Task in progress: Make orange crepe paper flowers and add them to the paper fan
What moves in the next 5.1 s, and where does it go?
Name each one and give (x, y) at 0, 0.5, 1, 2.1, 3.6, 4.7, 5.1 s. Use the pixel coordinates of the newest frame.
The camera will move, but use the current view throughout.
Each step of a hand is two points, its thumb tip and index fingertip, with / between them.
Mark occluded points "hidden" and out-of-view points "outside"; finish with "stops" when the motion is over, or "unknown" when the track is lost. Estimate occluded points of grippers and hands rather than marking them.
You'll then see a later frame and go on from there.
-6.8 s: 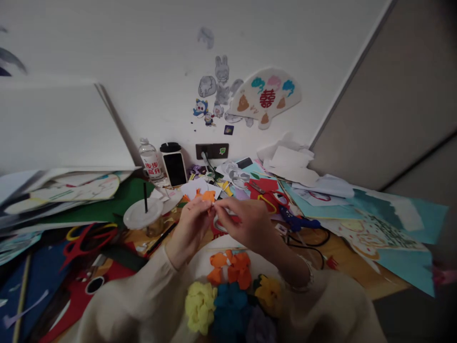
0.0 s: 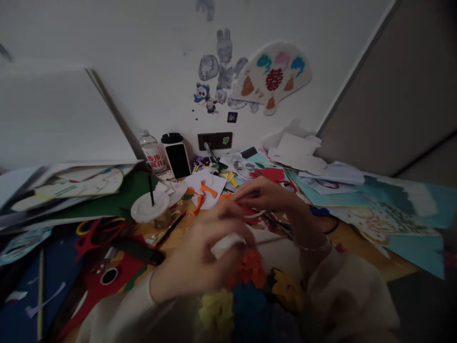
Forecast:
white tape roll: (251, 213) (248, 215) (244, 203) (245, 201) (242, 208) stops
orange crepe paper petal: hidden (231, 202) (222, 193) (229, 194) (229, 187) (223, 182) (220, 189)
left hand: (248, 248)/(255, 254) (234, 206)/(228, 208) (226, 191)/(223, 194) (223, 203)/(228, 195) (226, 193)/(225, 194) (206, 181)/(215, 183) (224, 195)/(222, 195)
right hand: (238, 204)/(230, 204) (241, 200)/(233, 199) (235, 192)/(226, 191) (229, 201)/(229, 160) (229, 195)/(230, 164) (229, 195)/(224, 197) (229, 197)/(225, 202)

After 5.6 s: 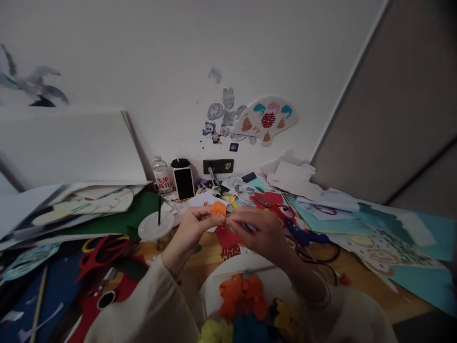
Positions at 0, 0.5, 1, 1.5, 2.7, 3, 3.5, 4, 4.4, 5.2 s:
white tape roll: (243, 228) (248, 221) (256, 218) (255, 218) (243, 239) (244, 239) (244, 232) (249, 225) (253, 246) (251, 240)
orange crepe paper petal: (218, 210) (231, 229) hidden hidden hidden hidden hidden hidden hidden hidden
orange crepe paper petal: hidden hidden hidden (226, 221) (222, 225) (223, 225) (225, 212) (221, 206) (228, 211) (233, 211)
left hand: (227, 219)/(225, 219) (241, 240)/(239, 244) (240, 252)/(245, 248) (223, 235)/(232, 231) (226, 229)/(225, 217) (226, 224)/(223, 214) (219, 207)/(219, 199) (228, 211)/(220, 211) (233, 220)/(224, 212) (234, 224)/(231, 217)
right hand: (232, 222)/(226, 225) (250, 212)/(246, 215) (261, 206)/(257, 209) (259, 205)/(255, 207) (228, 230)/(228, 233) (229, 231)/(227, 235) (232, 217)/(230, 223) (244, 206)/(236, 206) (237, 227)/(228, 230) (236, 221)/(235, 183)

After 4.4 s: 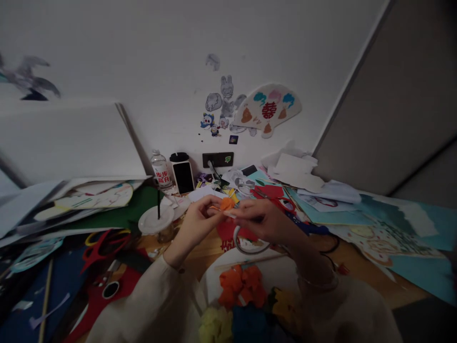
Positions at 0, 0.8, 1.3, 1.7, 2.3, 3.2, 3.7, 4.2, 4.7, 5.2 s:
white tape roll: (251, 239) (249, 232) (247, 230) (246, 221) (246, 223) (243, 223) (238, 222) (248, 218) (254, 226) (254, 225)
orange crepe paper petal: (226, 204) (232, 204) (232, 203) (229, 199) (229, 203) (223, 205) (219, 204) (216, 208) (234, 260) (226, 261)
left hand: (231, 213)/(223, 206) (233, 217)/(229, 210) (229, 209)/(228, 211) (223, 204)/(222, 207) (230, 215)/(228, 207) (231, 210)/(229, 213) (225, 207)/(225, 210) (223, 213)/(221, 213) (222, 253)/(233, 255) (229, 234)/(226, 237)
right hand: (235, 220)/(226, 224) (234, 214)/(233, 176) (234, 212)/(231, 181) (234, 211)/(239, 207) (235, 208)/(233, 212) (233, 212)/(231, 214) (229, 212)/(228, 216) (234, 204)/(234, 206) (236, 220)/(237, 218) (235, 220)/(235, 216)

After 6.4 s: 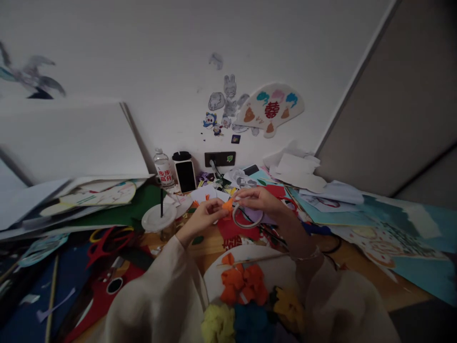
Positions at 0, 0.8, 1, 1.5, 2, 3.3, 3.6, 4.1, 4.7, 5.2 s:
white tape roll: (247, 214) (251, 228) (250, 220) (246, 217) (246, 216) (242, 209) (244, 211) (255, 197) (253, 200) (251, 208)
orange crepe paper petal: (228, 206) (226, 205) (228, 203) (231, 204) (231, 204) (220, 200) (218, 199) (238, 250) (234, 248) (234, 248)
orange crepe paper petal: hidden hidden hidden hidden hidden hidden hidden (227, 213) (227, 212) (224, 201)
left hand: (230, 211)/(227, 212) (231, 212)/(227, 206) (232, 213)/(227, 207) (229, 215)/(230, 211) (231, 212)/(232, 213) (224, 203)/(224, 205) (218, 198)/(221, 200) (242, 260)/(245, 255) (231, 225)/(233, 223) (225, 204)/(221, 196)
right hand: (239, 203)/(233, 201) (238, 221)/(225, 217) (238, 214)/(228, 187) (234, 214)/(226, 186) (235, 212)/(226, 187) (230, 204)/(227, 208) (232, 204)/(227, 205) (253, 184)/(249, 186) (248, 187)/(244, 190) (244, 193)/(234, 191)

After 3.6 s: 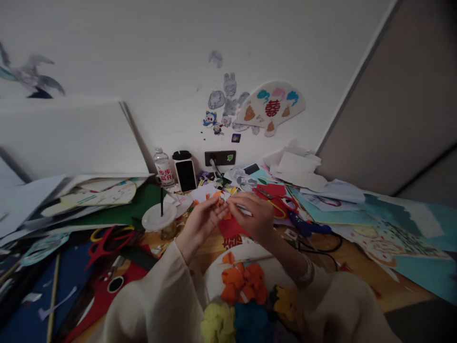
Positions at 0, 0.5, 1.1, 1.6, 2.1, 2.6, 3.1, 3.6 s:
white tape roll: (244, 211) (256, 196) (254, 199) (252, 207) (249, 225) (245, 218) (245, 216) (244, 209)
orange crepe paper petal: (218, 198) (238, 250) (235, 247) stops
orange crepe paper petal: hidden (227, 213) (228, 211) (224, 200) (227, 200) stops
left hand: (218, 197)/(221, 199) (242, 260)/(245, 255) (231, 225)/(233, 223) (225, 204)/(221, 195) (229, 205)/(223, 201) (231, 207)/(225, 203) (226, 205)/(227, 206) (227, 205)/(226, 207)
right hand: (232, 203)/(227, 204) (253, 183)/(250, 185) (248, 186)/(245, 189) (245, 192)/(235, 191) (236, 215)/(223, 193) (233, 204)/(229, 187) (233, 204)/(230, 190) (232, 204)/(233, 202)

